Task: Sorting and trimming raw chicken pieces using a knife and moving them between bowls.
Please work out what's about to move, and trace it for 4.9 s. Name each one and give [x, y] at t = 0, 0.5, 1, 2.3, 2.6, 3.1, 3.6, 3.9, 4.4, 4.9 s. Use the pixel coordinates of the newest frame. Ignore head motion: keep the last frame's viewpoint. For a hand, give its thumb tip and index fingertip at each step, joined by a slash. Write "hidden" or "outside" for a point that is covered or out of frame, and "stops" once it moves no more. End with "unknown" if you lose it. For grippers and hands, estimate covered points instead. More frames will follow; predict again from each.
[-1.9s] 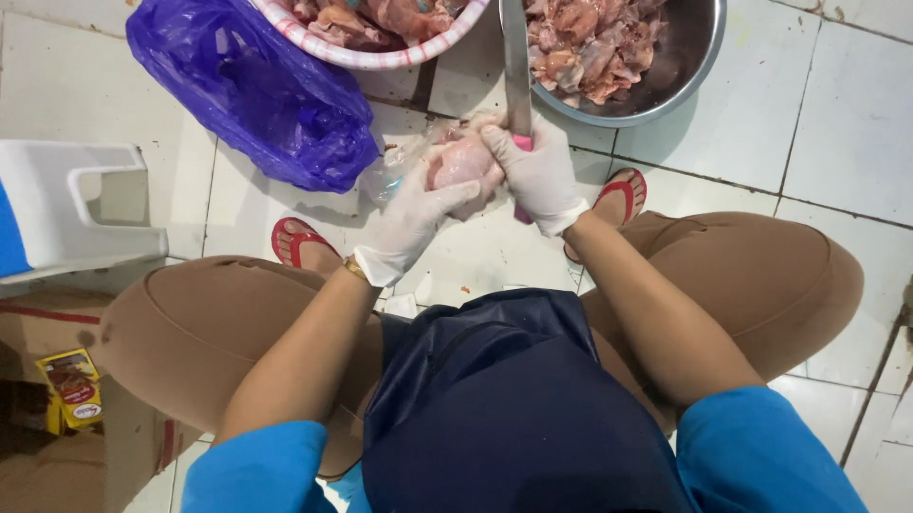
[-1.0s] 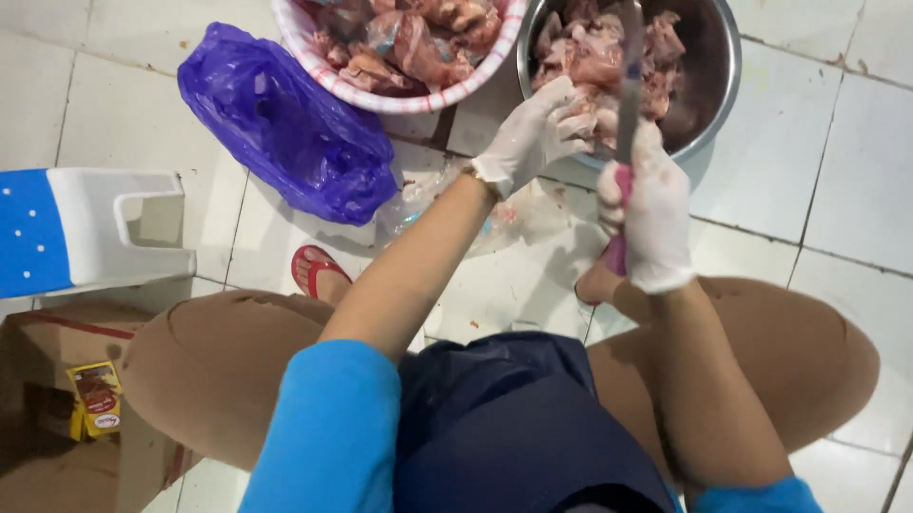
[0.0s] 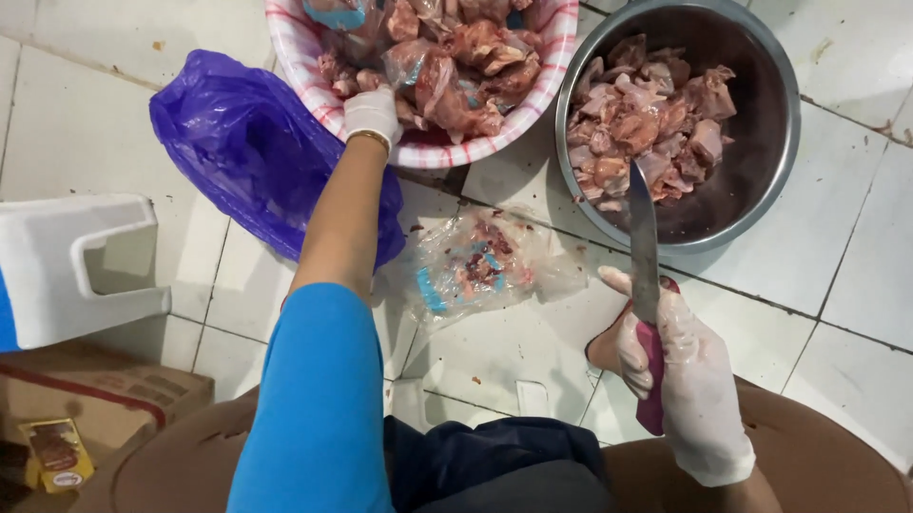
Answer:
knife with pink handle: [645, 296] [656, 303] [649, 296] [663, 282] [672, 279] [680, 308] [665, 288] [652, 280] [625, 363] [538, 424]
raw chicken drumstick: hidden hidden hidden hidden hidden hidden hidden outside [455, 182] [536, 408]
left hand: [389, 125]/[385, 96] [414, 94]/[382, 80] unknown
right hand: [668, 292]/[605, 270] [681, 301]/[613, 277] [667, 290]/[610, 271] [688, 274]/[631, 264] [699, 275]/[633, 272] [713, 310]/[644, 285] [694, 289]/[632, 269] [681, 297]/[625, 273] [645, 365]/[627, 300] [547, 426]/[544, 439]

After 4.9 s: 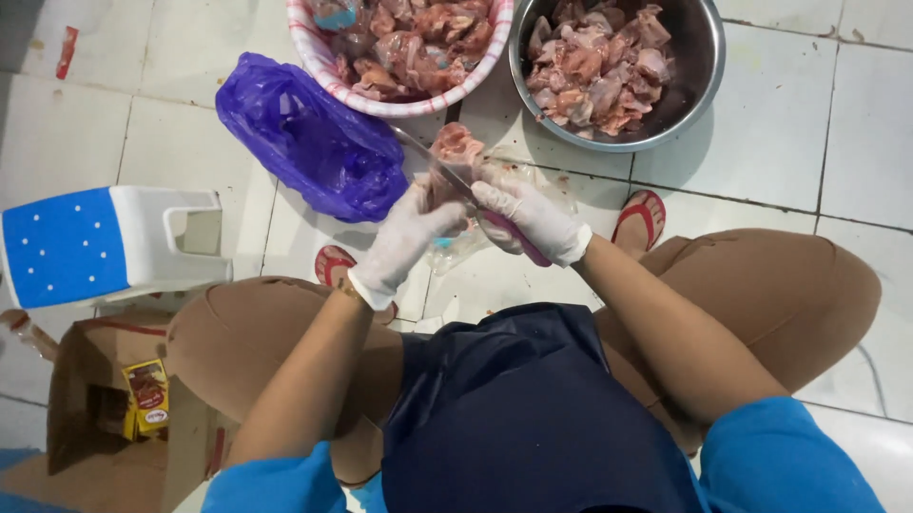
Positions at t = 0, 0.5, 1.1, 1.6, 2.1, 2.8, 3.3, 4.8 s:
knife with pink handle: [468, 192] [488, 182] [487, 182] [498, 157] [513, 161] [492, 178] [517, 153] [524, 156]
raw chicken drumstick: [454, 160] [471, 180] [472, 186] [469, 186] [478, 198] [470, 189] [491, 200] [477, 231]
left hand: [470, 213]/[471, 182] [480, 211]/[466, 183] [466, 211]/[454, 201] [467, 206]/[457, 192] [479, 218]/[461, 202] [485, 208]/[490, 211] [499, 225]/[486, 230] [475, 253]/[493, 230]
right hand: [472, 189]/[478, 212] [492, 164]/[507, 210] [488, 170]/[501, 203] [501, 159]/[517, 204] [503, 161]/[508, 165] [496, 175]/[503, 205] [514, 146]/[514, 192] [519, 146]/[517, 187]

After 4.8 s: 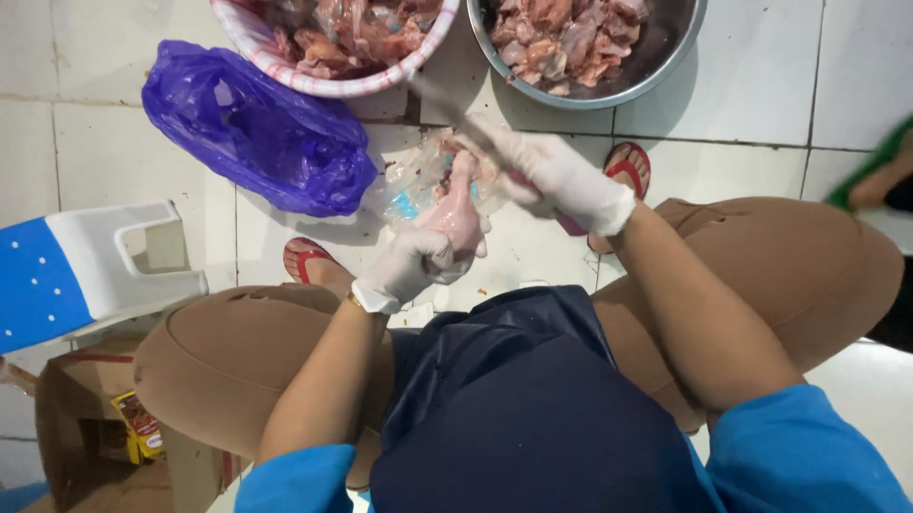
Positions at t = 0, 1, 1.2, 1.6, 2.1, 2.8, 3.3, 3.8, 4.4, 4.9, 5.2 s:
knife with pink handle: [492, 150] [528, 102] [534, 111] [524, 120] [506, 107] [527, 110] [526, 92] [492, 139] [511, 135] [492, 146] [476, 145]
raw chicken drumstick: [454, 221] [528, 34] [543, 65] stops
reddish chicken thigh piece: hidden hidden hidden [322, 37] [322, 37] [330, 44] outside [458, 159] [442, 167] [429, 164] [450, 181]
left hand: [451, 265]/[468, 236] [537, 86]/[535, 51] [505, 93]/[505, 81] [309, 47]/[287, 37] [320, 65]/[309, 64] [323, 47]/[294, 42] [295, 12]/outside [454, 192]/[430, 116] [460, 183]/[442, 157] [435, 161]/[433, 162] [465, 163]/[449, 152]
right hand: [484, 140]/[489, 185] [533, 108]/[530, 72] [547, 118]/[540, 71] [526, 118]/[533, 82] [507, 99]/[515, 82] [533, 109]/[536, 75] [500, 111]/[515, 67] [457, 163]/[465, 155] [470, 178]/[486, 158] [439, 187]/[458, 135] [439, 180]/[450, 131]

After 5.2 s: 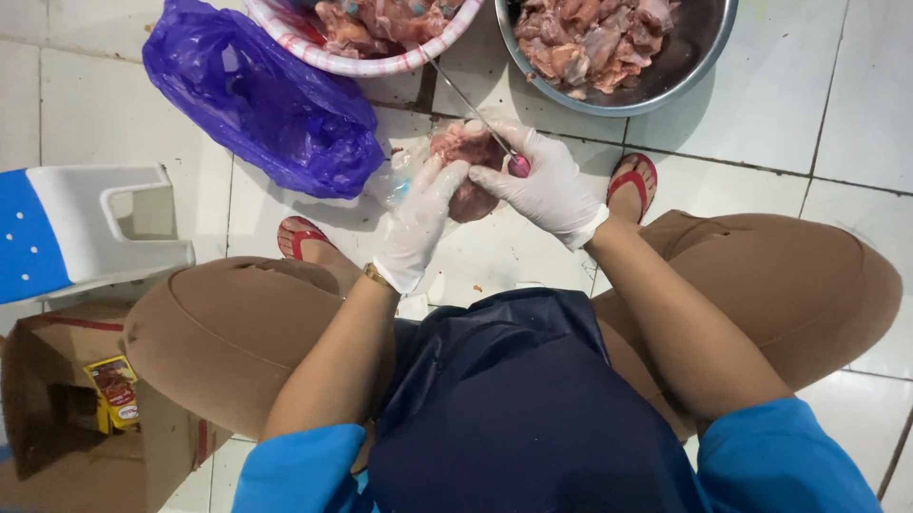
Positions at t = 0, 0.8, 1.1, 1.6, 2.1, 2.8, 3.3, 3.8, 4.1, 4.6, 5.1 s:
knife with pink handle: [496, 137] [489, 164] [530, 124] [530, 136] [486, 202] [495, 148] [505, 178] [553, 197] [556, 200] [529, 199] [520, 192]
reddish chicken thigh piece: [468, 171] [466, 201] [467, 195] [459, 197] [462, 245] [480, 199] [453, 190] [440, 179] [448, 175] [440, 173] [434, 175]
left hand: [481, 153]/[464, 140] [487, 184]/[486, 184] [462, 174]/[481, 181] [451, 173]/[460, 175] [489, 227]/[494, 217] [467, 175]/[487, 160] [445, 153]/[454, 156] [425, 141]/[432, 136] [437, 142]/[441, 136] [415, 133]/[434, 125] [406, 136]/[423, 127]
right hand: [455, 169]/[471, 119] [492, 190]/[469, 159] [507, 156]/[489, 144] [502, 176]/[494, 128] [487, 230]/[468, 192] [500, 148]/[473, 155] [507, 184]/[498, 171] [542, 207]/[529, 182] [543, 209]/[535, 197] [511, 209]/[503, 170] [496, 202]/[492, 158]

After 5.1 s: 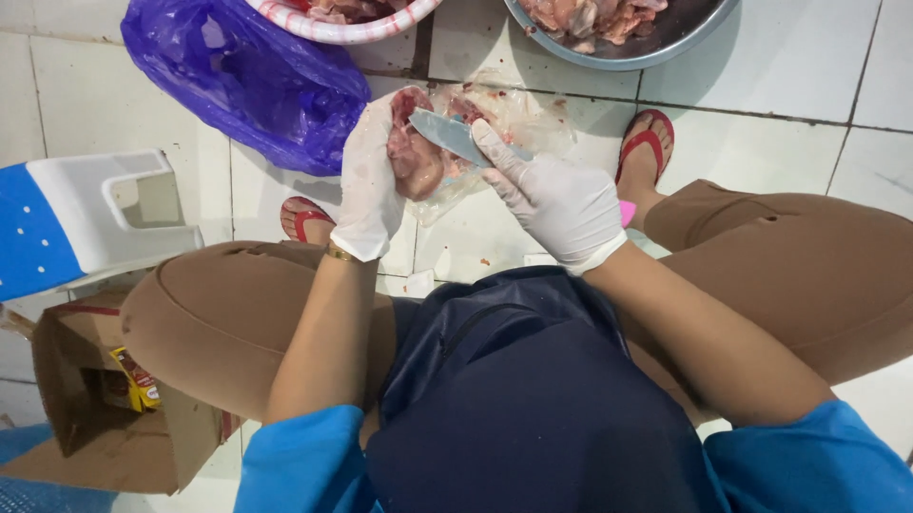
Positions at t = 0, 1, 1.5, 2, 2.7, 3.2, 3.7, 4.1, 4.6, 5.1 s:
knife with pink handle: [514, 161] [498, 186] [497, 166] [503, 153] [536, 186] [491, 179] [504, 171] [500, 181] [491, 177] [548, 110]
reddish chicken thigh piece: [414, 148] [453, 206] [462, 196] [463, 186] [418, 170] [428, 163] [462, 157] [462, 175] [460, 199] [459, 201]
left hand: [387, 107]/[406, 95] [454, 160]/[475, 149] [470, 172]/[476, 156] [461, 175]/[484, 147] [403, 136]/[415, 130] [442, 163]/[445, 158] [460, 130]/[451, 153] [467, 147]/[471, 171] [468, 177]/[467, 188] [465, 174]/[483, 164]
right hand: [488, 173]/[482, 125] [481, 196]/[464, 138] [489, 169]/[487, 151] [506, 140]/[542, 195] [522, 195]/[511, 172] [477, 182]/[471, 150] [496, 174]/[489, 129] [481, 173]/[474, 138] [478, 184]/[458, 139] [530, 99]/[527, 98]

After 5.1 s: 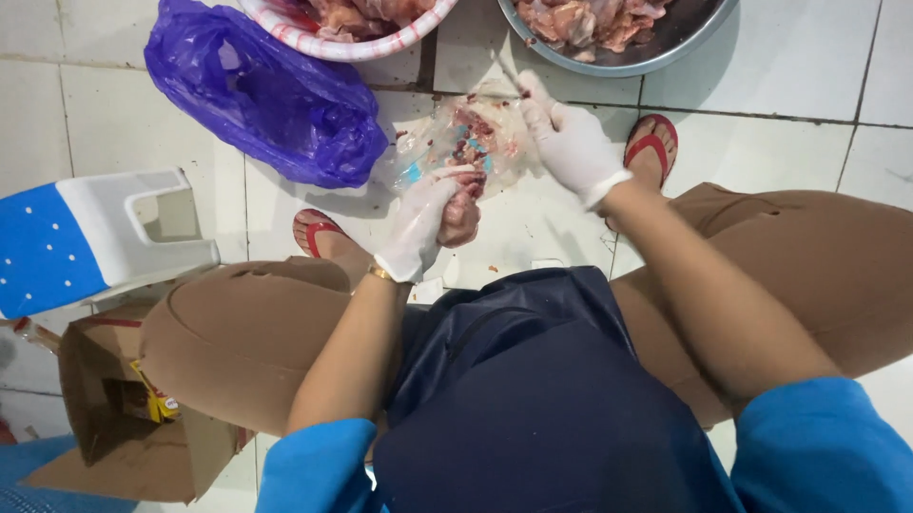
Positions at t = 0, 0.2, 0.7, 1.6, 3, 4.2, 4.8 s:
knife with pink handle: [542, 117] [515, 159] [485, 152] [500, 139] [462, 134] [505, 129] [530, 129]
reddish chicken thigh piece: [459, 205] [445, 190] [458, 165] [448, 153] [439, 126] [457, 140] [396, 140]
left hand: [464, 180]/[481, 170] [446, 168]/[451, 141] [470, 186]/[457, 146] [438, 139]/[444, 143] [443, 138]/[426, 149] [455, 158]/[446, 153] [405, 171]/[392, 152]
right hand: [524, 107]/[523, 106] [499, 137]/[493, 136] [462, 187]/[477, 156] [484, 150]/[488, 112] [458, 146]/[457, 99] [480, 119]/[482, 83] [510, 91]/[515, 95]

